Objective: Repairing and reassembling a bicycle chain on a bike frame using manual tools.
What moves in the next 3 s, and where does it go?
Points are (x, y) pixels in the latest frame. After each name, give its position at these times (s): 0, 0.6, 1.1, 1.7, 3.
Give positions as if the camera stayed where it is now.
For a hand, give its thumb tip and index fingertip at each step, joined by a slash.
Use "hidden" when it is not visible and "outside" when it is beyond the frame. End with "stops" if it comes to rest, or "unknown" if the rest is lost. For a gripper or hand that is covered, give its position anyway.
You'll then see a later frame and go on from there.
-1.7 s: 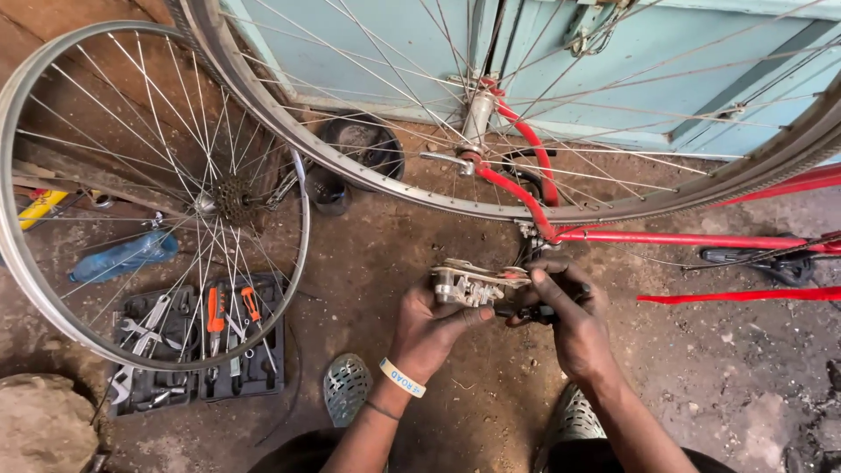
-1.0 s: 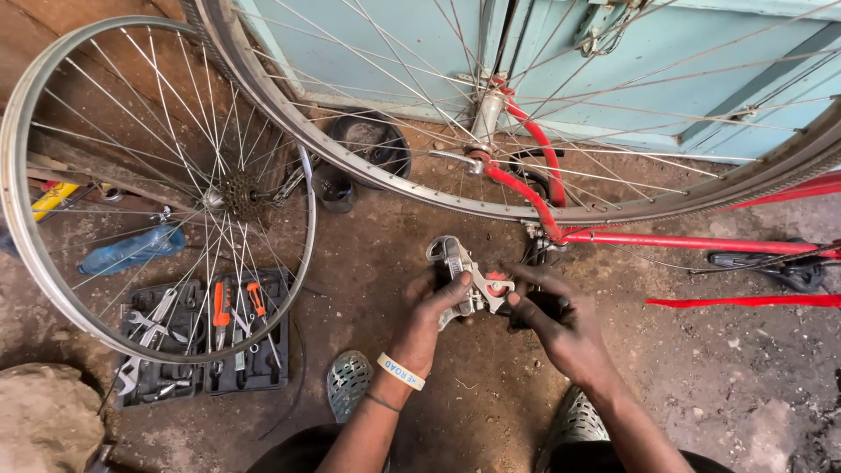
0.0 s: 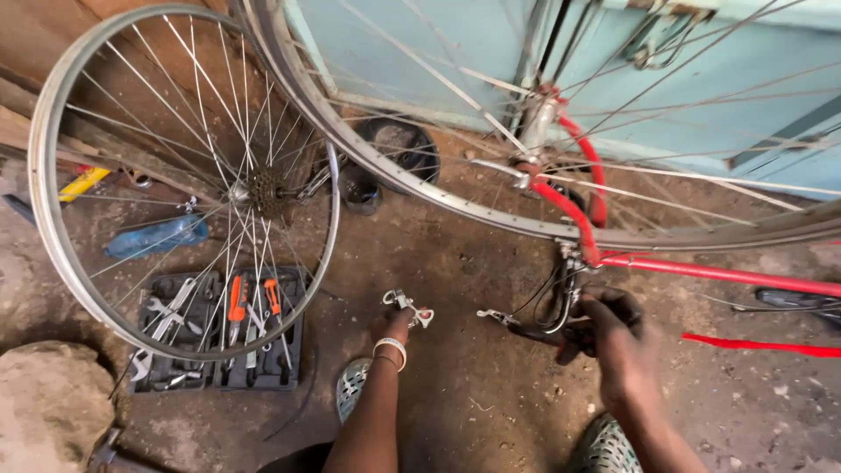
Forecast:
silver rear derailleur: (409, 309) (400, 298) (390, 304) (354, 309) (356, 301)
small black and red hand tool: (578, 339) (588, 354) (578, 351) (572, 349) (555, 353)
left hand: (415, 310)/(411, 314) (406, 304)/(396, 297) (395, 299)/(385, 305) (364, 315)/(357, 320) (546, 365)/(533, 351)
right hand: (586, 300)/(585, 300) (587, 308)/(588, 315) (580, 310)/(581, 313) (570, 307)/(572, 313) (565, 310)/(560, 317)

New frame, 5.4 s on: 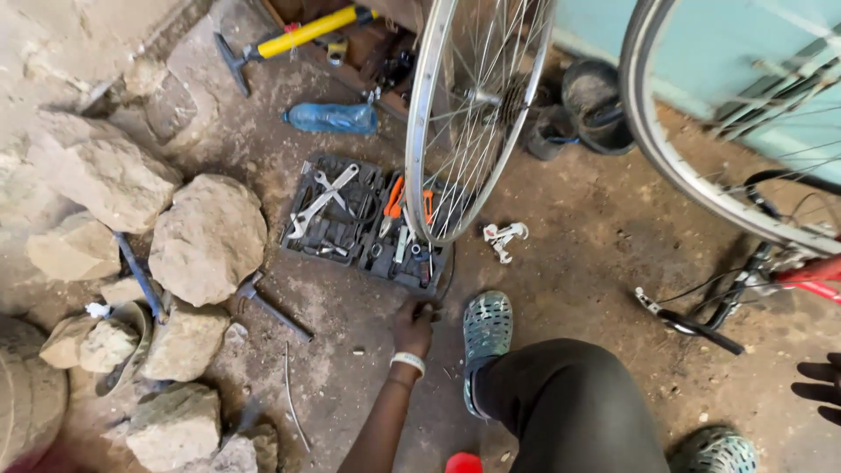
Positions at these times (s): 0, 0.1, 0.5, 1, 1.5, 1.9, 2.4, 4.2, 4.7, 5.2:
left hand: (428, 303)/(435, 300) (438, 301)/(440, 297) (596, 349)/(602, 333) outside outside unknown

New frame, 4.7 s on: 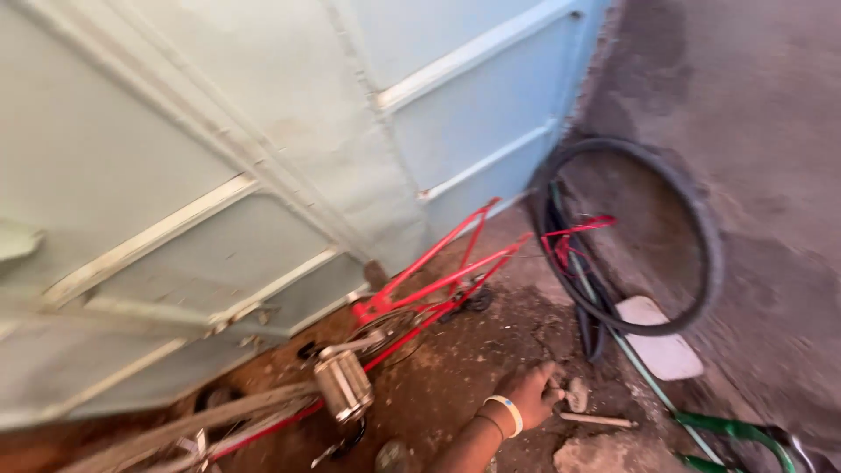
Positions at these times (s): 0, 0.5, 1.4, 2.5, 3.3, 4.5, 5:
left hand: (559, 393)/(558, 381) (369, 376)/(347, 333) (327, 412)/(322, 405) outside outside outside unknown

